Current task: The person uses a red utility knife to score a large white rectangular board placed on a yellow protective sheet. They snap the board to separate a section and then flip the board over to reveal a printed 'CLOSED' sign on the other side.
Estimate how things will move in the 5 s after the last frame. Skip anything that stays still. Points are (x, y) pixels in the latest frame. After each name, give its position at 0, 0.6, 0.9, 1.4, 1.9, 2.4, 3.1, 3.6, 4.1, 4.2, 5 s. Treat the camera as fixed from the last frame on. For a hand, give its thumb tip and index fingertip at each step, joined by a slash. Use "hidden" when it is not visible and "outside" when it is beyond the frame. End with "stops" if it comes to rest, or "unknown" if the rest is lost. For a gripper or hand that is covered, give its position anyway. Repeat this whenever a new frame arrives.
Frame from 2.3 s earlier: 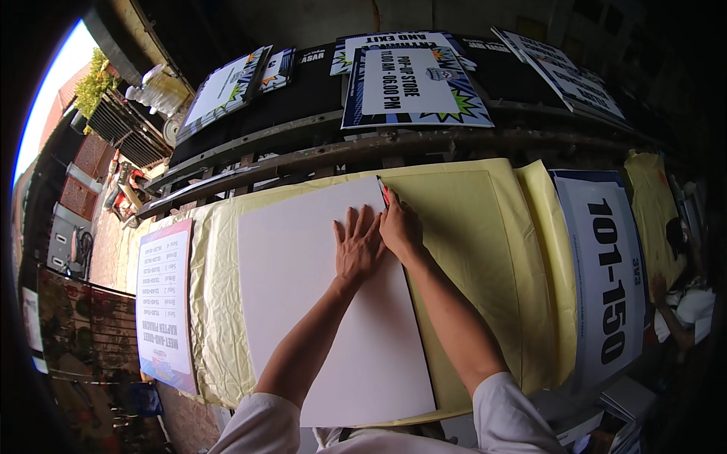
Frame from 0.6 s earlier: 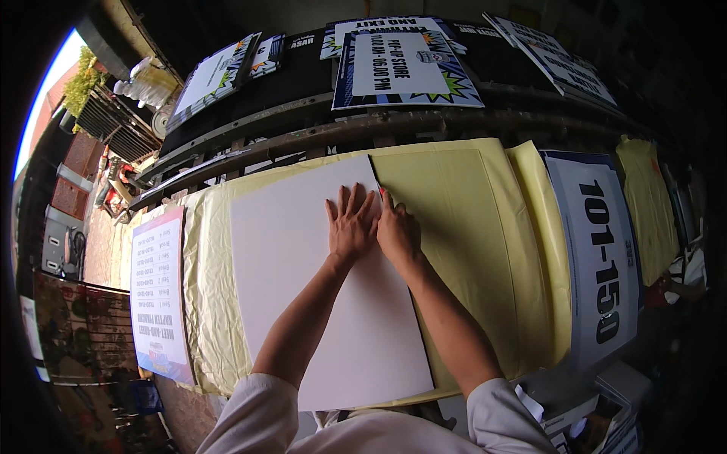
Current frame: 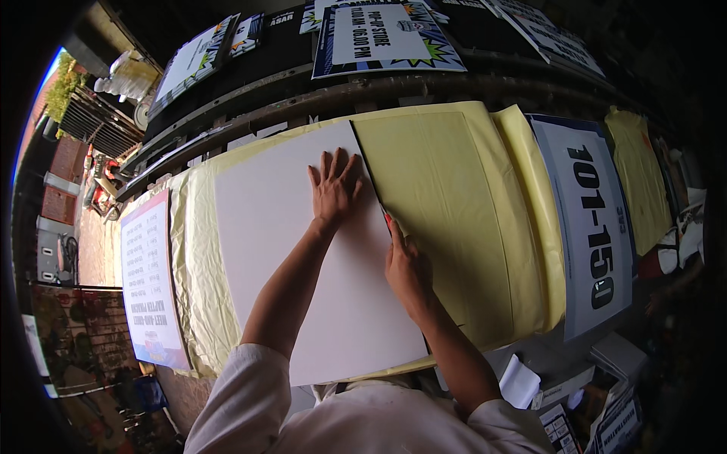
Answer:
red utility knife: (387, 218) (401, 262) (410, 292) (427, 348) (432, 368) (433, 370) (462, 371) (436, 320) (444, 300) (450, 300) (455, 266)
right hand: (391, 248)/(396, 219) (403, 294)/(410, 263) (411, 325)/(418, 296) (427, 376)/(436, 351) (431, 394)/(440, 371) (432, 398)/(439, 376) (451, 377)/(464, 365) (423, 328)/(433, 324) (427, 322)/(437, 320) (428, 320)/(440, 317) (422, 298)/(438, 293)

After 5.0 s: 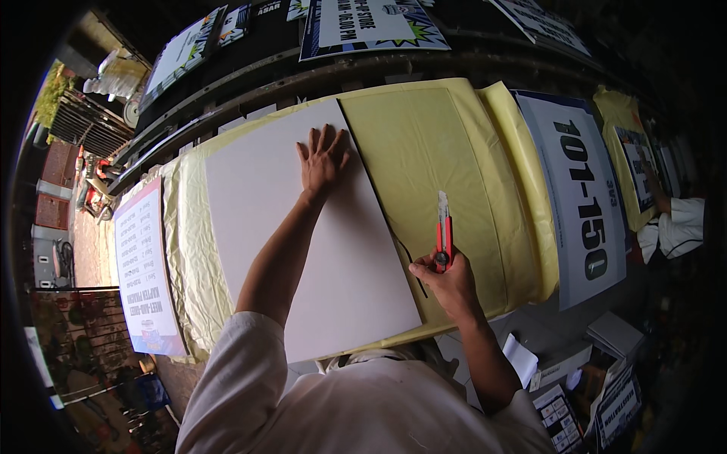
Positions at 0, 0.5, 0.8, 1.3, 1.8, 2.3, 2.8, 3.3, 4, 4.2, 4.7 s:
red utility knife: (444, 233) (477, 26) (565, 28) (653, 171) (609, 187) (307, 228) (226, 259) (196, 223) (204, 133) (213, 124) (220, 121)
thin black trimmed strip: (378, 202) (408, 84) (442, 81) (519, 256) (362, 367) (175, 349) (128, 334) (92, 273) (137, 156) (151, 148) (155, 147)
right hand: (413, 266)/(429, 260) (413, 84)/(452, 77) (495, 101)/(536, 86) (614, 268)/(621, 208) (567, 286)/(583, 219) (328, 308)/(335, 259) (250, 302)/(240, 285) (192, 201)/(185, 214) (207, 118)/(207, 118) (218, 113)/(217, 113) (226, 112)/(223, 112)

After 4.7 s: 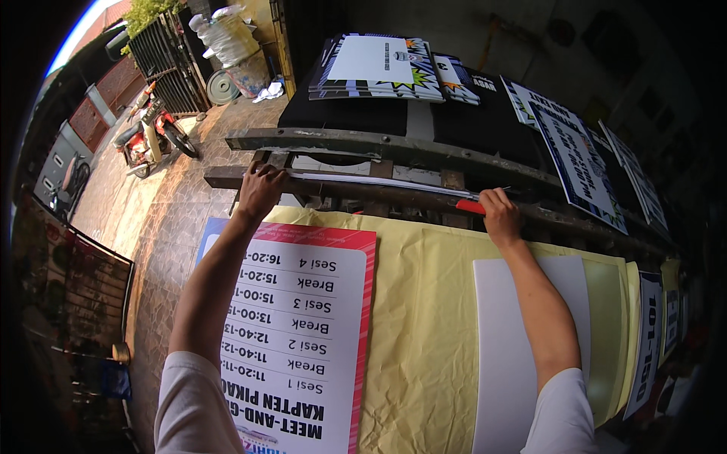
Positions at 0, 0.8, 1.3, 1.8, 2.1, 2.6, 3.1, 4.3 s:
red utility knife: (469, 207) (592, 274) (585, 386) (592, 369) (609, 377) hidden outside (592, 392)
white board with CLOSED sign: (532, 352) (532, 352) (514, 349) (523, 362) (528, 379) (618, 377) (612, 384) (550, 375)
left hand: (281, 180)/(285, 174) (309, 258)/(302, 256) outside/(437, 442) (482, 441)/(447, 428) (472, 451)/(444, 429) (530, 440)/(521, 414) outside/(567, 410) outside
right hand: (485, 203)/(482, 201) (571, 282)/(573, 281) (572, 395)/(576, 401) (576, 381)/(580, 375) (588, 394)/(596, 388) unknown

